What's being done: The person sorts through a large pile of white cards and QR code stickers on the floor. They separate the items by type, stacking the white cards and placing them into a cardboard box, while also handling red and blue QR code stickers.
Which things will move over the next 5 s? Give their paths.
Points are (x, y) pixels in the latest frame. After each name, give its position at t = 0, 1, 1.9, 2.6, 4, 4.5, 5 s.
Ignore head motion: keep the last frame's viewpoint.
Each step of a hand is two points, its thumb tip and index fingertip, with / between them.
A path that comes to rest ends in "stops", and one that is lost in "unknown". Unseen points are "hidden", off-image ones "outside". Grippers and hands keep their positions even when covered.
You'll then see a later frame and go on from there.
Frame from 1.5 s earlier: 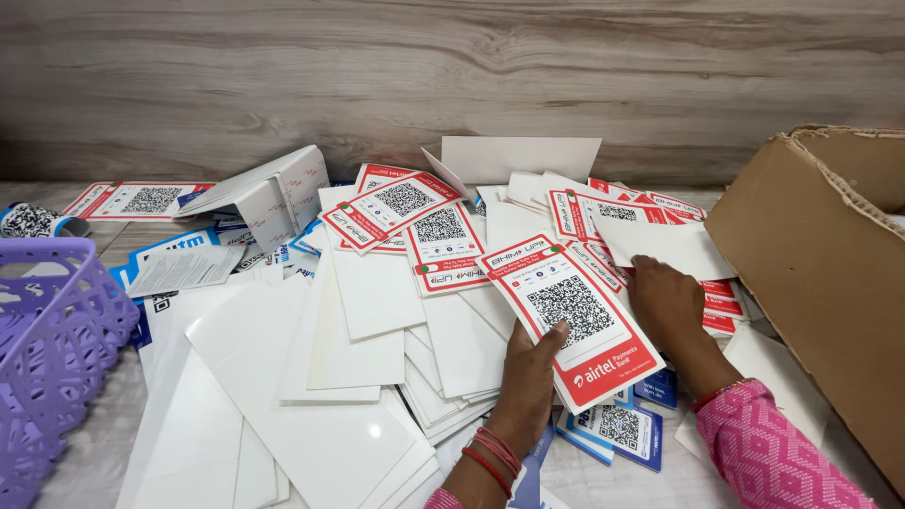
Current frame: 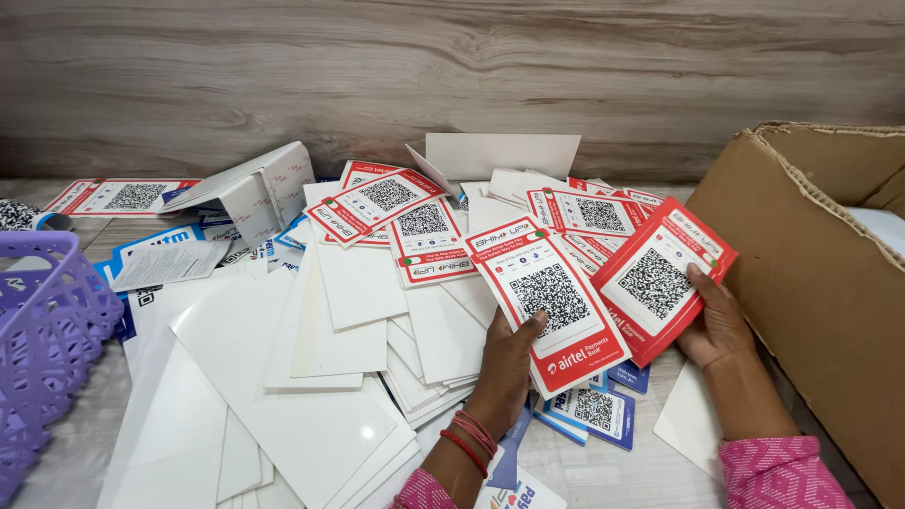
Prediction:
stack of red Airtel QR cards: (546, 304) (548, 327) (548, 311) stops
solid red Airtel QR card: (660, 280) (582, 303) (546, 308) stops
white-edged red Airtel QR card: hidden hidden (599, 255) (589, 245) (631, 282) (635, 292) (622, 278)
right hand: (687, 268)/(682, 257) (600, 296)/(603, 273) (606, 305)/(625, 268) (613, 263)/(614, 255) (684, 274)/(672, 296) (677, 282)/(692, 276) (646, 296)/(670, 276)

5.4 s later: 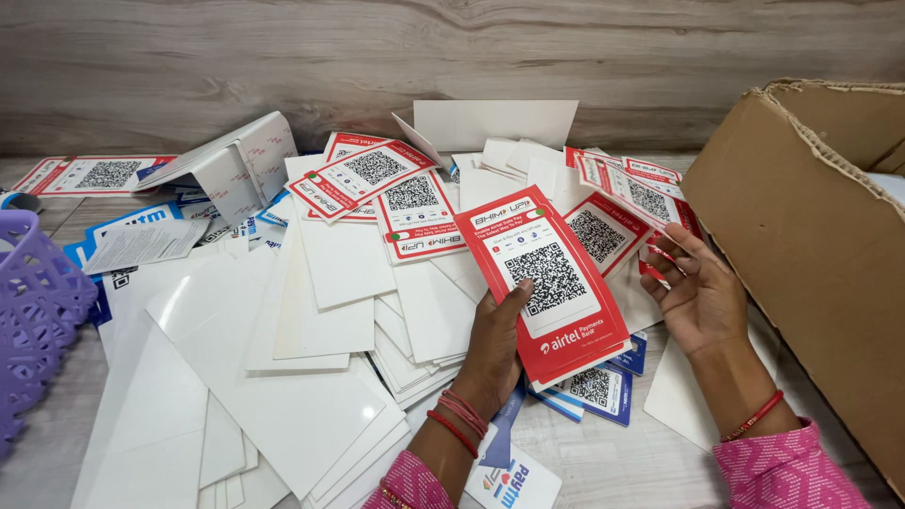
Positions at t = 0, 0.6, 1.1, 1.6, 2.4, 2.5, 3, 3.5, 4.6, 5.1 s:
stack of red Airtel QR cards: (544, 287) (517, 275) (535, 280) (528, 296) (518, 249) (508, 238) (471, 227) (473, 232) (492, 248) (497, 243)
white-edged red Airtel QR card: (632, 197) (549, 269) (567, 281) (565, 257) (510, 236) (504, 224) (463, 215) (464, 223) (489, 245) (491, 231)
white-edged red Airtel QR card: hidden hidden hidden hidden hidden hidden hidden (591, 274) (587, 216) (554, 244)
left hand: (529, 283)/(536, 277) (543, 287)/(538, 274) (530, 282)/(524, 269) (538, 283)/(536, 276) (489, 244)/(500, 227) (487, 234)/(494, 218) (464, 229)/(464, 214) (463, 230)/(462, 215) (490, 249)/(492, 239) (507, 251)/(502, 237)
right hand: (685, 253)/(669, 231) (541, 317)/(544, 308) (620, 258)/(623, 244) (612, 265)/(607, 267) (562, 316)/(569, 267) (557, 318)/(570, 266) (559, 310)/(574, 261) (617, 264)/(619, 256) (610, 269)/(626, 236) (528, 332)/(524, 282)

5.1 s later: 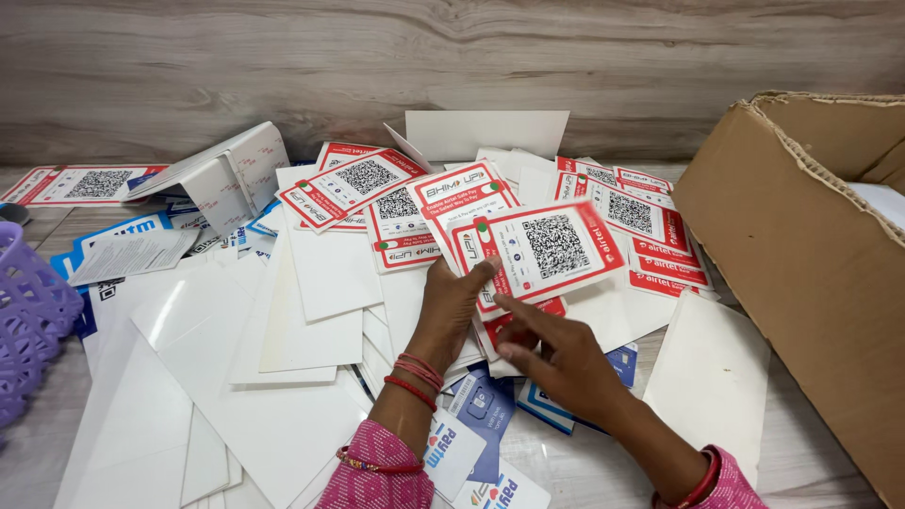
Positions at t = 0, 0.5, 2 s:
stack of red Airtel QR cards: (484, 252) (513, 255) (468, 252)
white-edged red Airtel QR card: (478, 240) (513, 234) hidden
white-edged red Airtel QR card: (540, 253) (561, 279) (469, 250)
left hand: (493, 260)/(489, 246) (510, 279)/(505, 264) (421, 233)/(439, 221)
right hand: (514, 341)/(511, 291) (597, 278)/(649, 219) (618, 292)/(615, 267)

